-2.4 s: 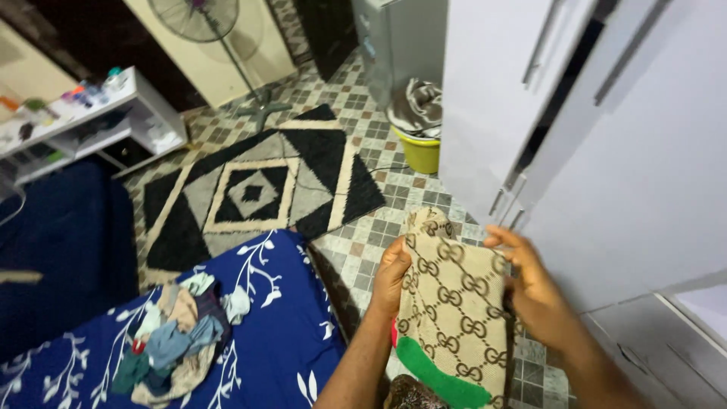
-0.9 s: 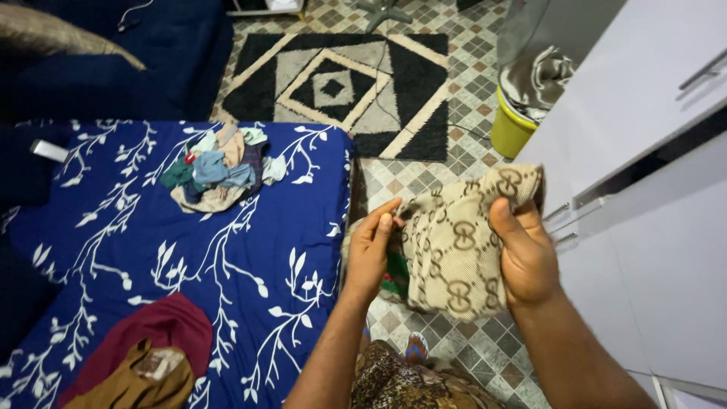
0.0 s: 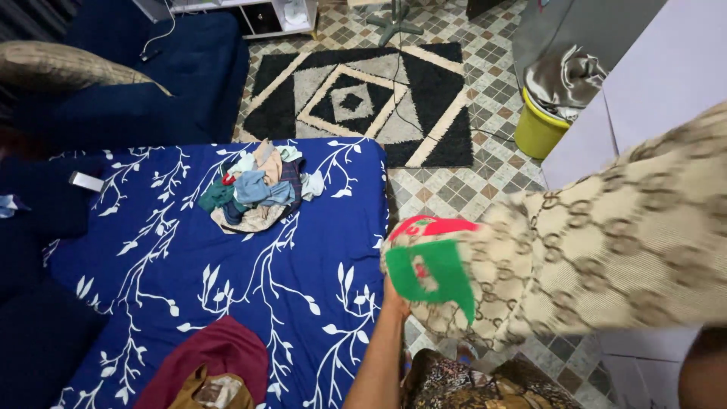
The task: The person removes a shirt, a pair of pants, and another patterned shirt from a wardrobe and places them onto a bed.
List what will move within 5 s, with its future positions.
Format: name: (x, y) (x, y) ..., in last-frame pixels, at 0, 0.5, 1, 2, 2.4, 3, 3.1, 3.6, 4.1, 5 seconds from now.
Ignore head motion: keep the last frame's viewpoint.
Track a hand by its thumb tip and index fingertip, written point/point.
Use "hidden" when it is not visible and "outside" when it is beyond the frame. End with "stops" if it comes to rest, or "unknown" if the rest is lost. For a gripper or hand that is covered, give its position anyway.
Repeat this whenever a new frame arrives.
beige monogram patterned shirt: (557, 261) (417, 245) (451, 273) (483, 247) (461, 257) (459, 254) (458, 256) (460, 260) (460, 261) (459, 267)
left hand: (398, 256)/(416, 249) (444, 253)/(469, 265) (423, 272)/(423, 255) (491, 283)/(482, 272) (479, 289)/(477, 272) (472, 277)/(469, 263) (470, 276)/(472, 263) (485, 277)/(479, 265) (481, 286)/(471, 276) (469, 286)/(472, 275)
right hand: (660, 175)/(647, 165) (462, 306)/(464, 250) (487, 246)/(466, 236) (514, 215)/(510, 195) (480, 276)/(476, 257) (482, 281)/(477, 265) (485, 282)/(480, 268) (491, 280)/(484, 271) (488, 286)/(477, 271) (492, 296)/(487, 293)

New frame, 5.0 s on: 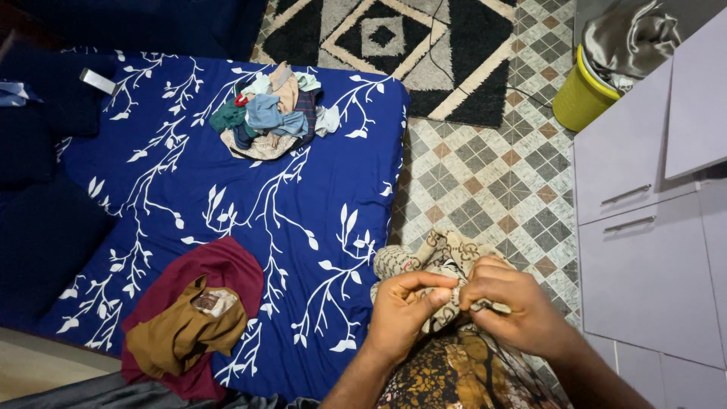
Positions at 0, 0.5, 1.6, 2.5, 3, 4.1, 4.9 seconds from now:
beige monogram patterned shirt: (441, 273) (439, 272) (431, 244) (428, 262) (443, 270) (438, 291) (449, 284)
left hand: (448, 295)/(453, 283) (445, 290)/(453, 280) (417, 257)/(416, 241) (445, 240)/(471, 216) (449, 235)/(446, 234) (452, 260)/(450, 241) (425, 251)/(425, 250)
right hand: (469, 310)/(465, 307) (472, 317)/(464, 311) (458, 247)/(460, 248) (465, 258)/(454, 252) (493, 234)/(477, 223) (465, 272)/(456, 262) (507, 258)/(489, 273)

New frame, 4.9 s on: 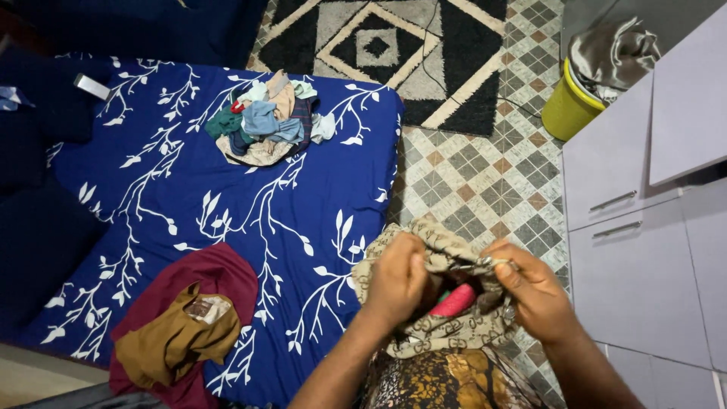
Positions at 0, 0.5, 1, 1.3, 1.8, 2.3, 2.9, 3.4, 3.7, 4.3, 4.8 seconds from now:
beige monogram patterned shirt: (443, 290) (457, 287) (435, 287) (418, 282) (416, 277) (444, 271) (468, 265) (426, 269) (407, 259) (409, 257) (416, 257)
left hand: (420, 256)/(420, 255) (459, 264)/(454, 259) (431, 252)/(430, 251) (431, 257)/(431, 259) (441, 269)/(442, 259) (437, 263)/(420, 254) (439, 255)/(439, 260) (429, 254)/(435, 257) (432, 255)/(427, 259) (439, 258)/(441, 252) (449, 273)/(443, 265)
right hand: (501, 265)/(483, 280) (544, 243)/(519, 244) (485, 261)/(485, 235) (448, 275)/(449, 270) (464, 271)/(449, 271) (513, 251)/(496, 256) (570, 219)/(549, 221) (489, 254)/(485, 248) (441, 277)/(445, 258) (460, 264)/(452, 261) (465, 272)/(458, 259)

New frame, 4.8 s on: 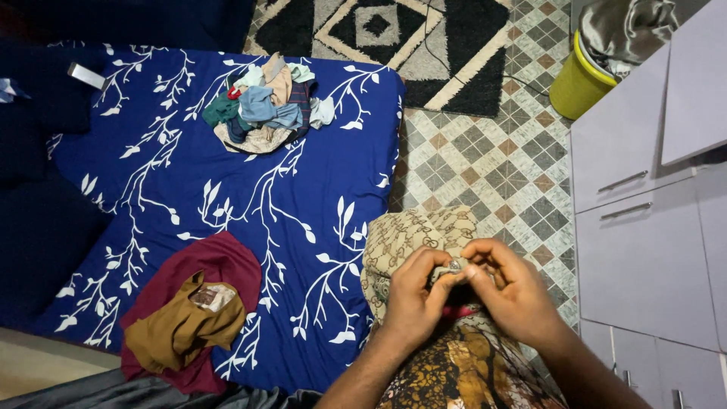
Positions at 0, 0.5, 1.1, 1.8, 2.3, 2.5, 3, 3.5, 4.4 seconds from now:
beige monogram patterned shirt: (423, 256) (434, 258) (455, 264) (455, 261) (442, 258) (437, 260) (436, 250) (426, 253) (421, 258)
left hand: (456, 274)/(450, 265) (463, 278)/(454, 261) (467, 283)/(456, 250) (455, 268)/(454, 270) (460, 261)/(452, 273) (456, 262)/(447, 273) (444, 260)/(441, 272) (445, 265)/(445, 275) (452, 271)/(453, 268)
right hand: (471, 273)/(465, 260) (492, 266)/(480, 254) (506, 264)/(498, 254) (537, 251)/(524, 243) (465, 292)/(471, 265) (470, 278)/(469, 268) (456, 282)/(459, 266) (458, 284)/(454, 280) (458, 288)/(453, 285)

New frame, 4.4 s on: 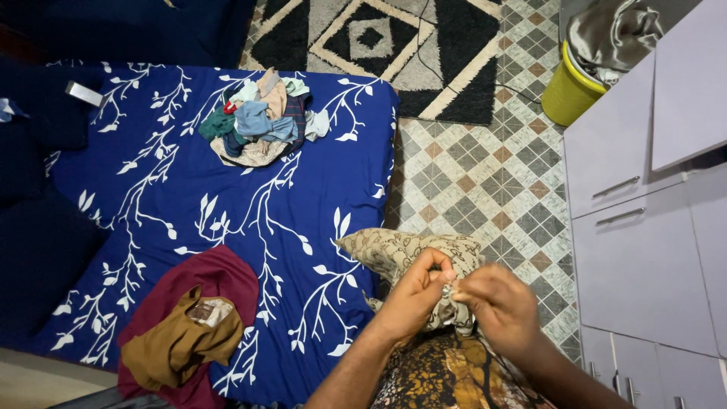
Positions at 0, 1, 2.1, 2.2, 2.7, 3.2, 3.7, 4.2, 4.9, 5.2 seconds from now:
beige monogram patterned shirt: (418, 264) (453, 262) (433, 258) (430, 256) (430, 255) (440, 243) (430, 245) (425, 246) (433, 244) (432, 243)
left hand: (449, 276)/(451, 272) (462, 281)/(452, 264) (449, 279)/(445, 271) (448, 275)/(444, 268) (457, 276)/(450, 273) (437, 259)/(434, 266) (442, 270)/(441, 270) (440, 268)/(442, 272) (445, 269)/(443, 271) (450, 269)/(446, 270)
right hand: (457, 293)/(451, 290) (510, 268)/(502, 263) (481, 293)/(468, 283) (480, 289)/(468, 281) (478, 284)/(468, 278) (469, 283)/(464, 274) (453, 284)/(459, 284) (476, 288)/(460, 270) (474, 276)/(467, 267) (453, 294)/(460, 270)

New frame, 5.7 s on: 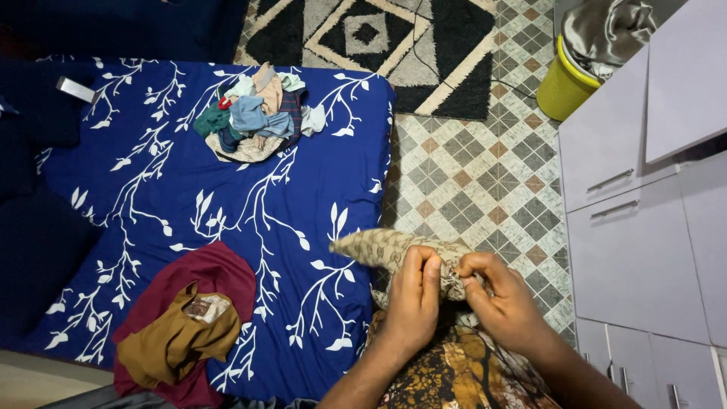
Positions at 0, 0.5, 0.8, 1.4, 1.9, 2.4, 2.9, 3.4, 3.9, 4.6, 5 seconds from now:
beige monogram patterned shirt: (420, 259) (418, 260) (415, 261) (466, 261) (446, 243) (476, 205) (487, 167) (433, 190) (358, 208) (339, 266) (343, 281)
left hand: (435, 260)/(435, 263) (436, 260)/(436, 267) (439, 262)/(439, 271) (411, 278)/(415, 273) (406, 228)/(404, 225) (388, 211)/(390, 204) (349, 258)/(368, 271) (343, 232)/(367, 231) (317, 201)/(308, 184) (408, 261)/(395, 242) (368, 260)/(369, 246)
right hand: (468, 282)/(463, 274) (451, 288)/(446, 273) (470, 277)/(459, 271) (579, 231)/(564, 227) (501, 232)/(491, 224) (501, 189)/(494, 174) (559, 112)/(477, 107) (587, 23)/(494, 38) (440, 223)/(445, 189) (403, 237)/(375, 212) (406, 244)/(393, 229)

